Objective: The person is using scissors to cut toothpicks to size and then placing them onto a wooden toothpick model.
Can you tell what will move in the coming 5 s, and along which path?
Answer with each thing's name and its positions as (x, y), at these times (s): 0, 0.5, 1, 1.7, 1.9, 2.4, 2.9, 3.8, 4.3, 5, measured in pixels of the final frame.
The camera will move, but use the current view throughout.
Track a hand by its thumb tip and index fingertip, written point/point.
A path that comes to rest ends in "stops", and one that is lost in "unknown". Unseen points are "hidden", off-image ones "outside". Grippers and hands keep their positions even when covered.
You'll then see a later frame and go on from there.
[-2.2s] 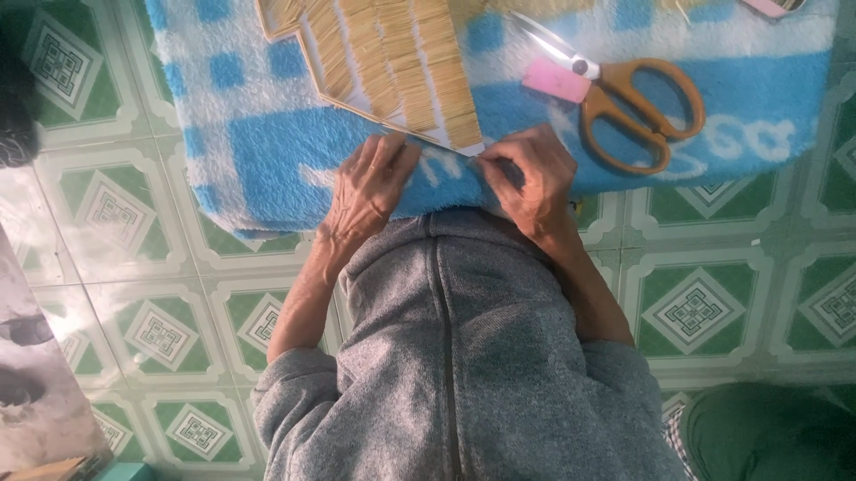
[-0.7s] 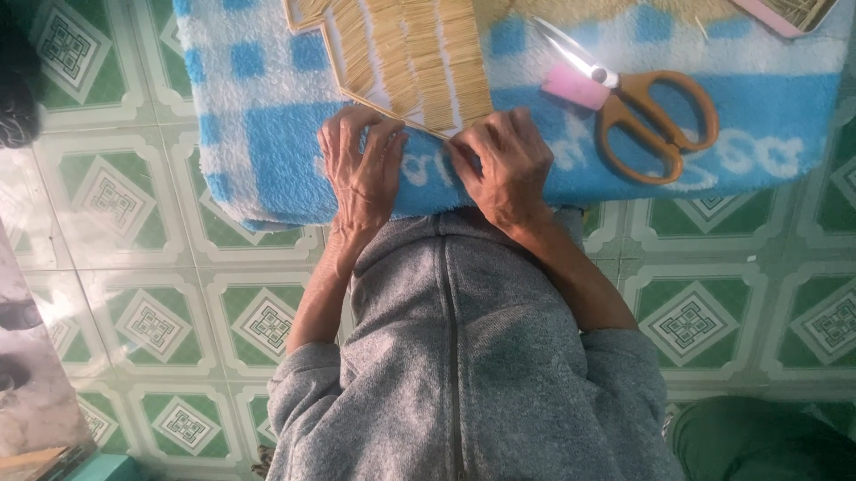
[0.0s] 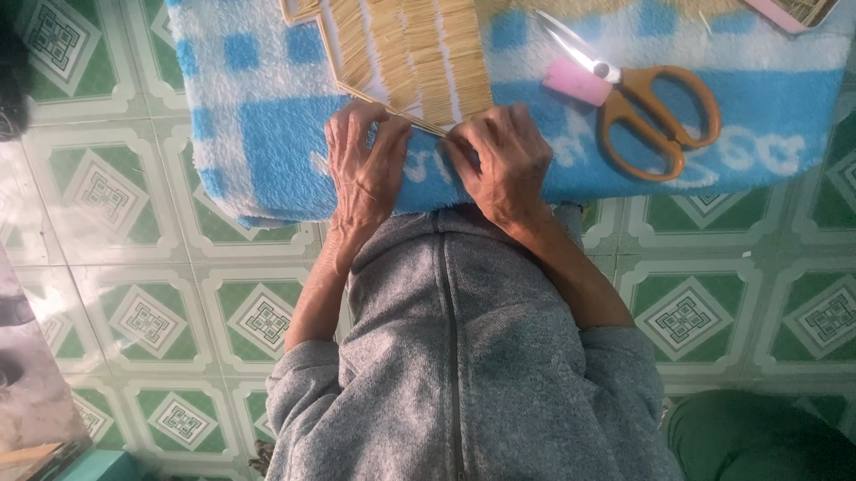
thin wooden toothpick: (423, 128) (424, 127) (429, 132) (422, 147) (425, 129) stops
left hand: (407, 124)/(408, 123) (409, 127)/(410, 127) (403, 140)/(410, 134) (387, 143)/(404, 131) (393, 128)/(402, 116) (413, 121)/(414, 112) (411, 128)/(417, 111) (419, 126)/(417, 111) stops

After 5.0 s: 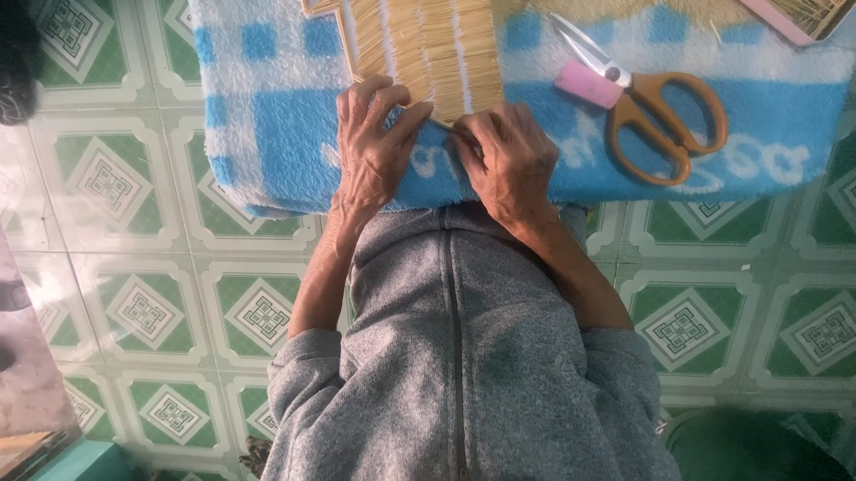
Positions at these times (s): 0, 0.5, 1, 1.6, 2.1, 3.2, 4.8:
thin wooden toothpick: (521, 130) (521, 130) (509, 124) (473, 154) (470, 155) (473, 149) (483, 150)
left hand: (427, 119)/(429, 105) (387, 98)/(380, 97) (359, 98)/(369, 108) (434, 144)/(435, 145) (444, 148)/(442, 143) (462, 165)/(460, 158) unknown
right hand: (452, 130)/(466, 128) (616, 80)/(624, 89) (515, 122)/(518, 121) (501, 150)/(505, 152) (491, 150)/(501, 156) (482, 145)/(496, 156) (491, 150)/(501, 154)

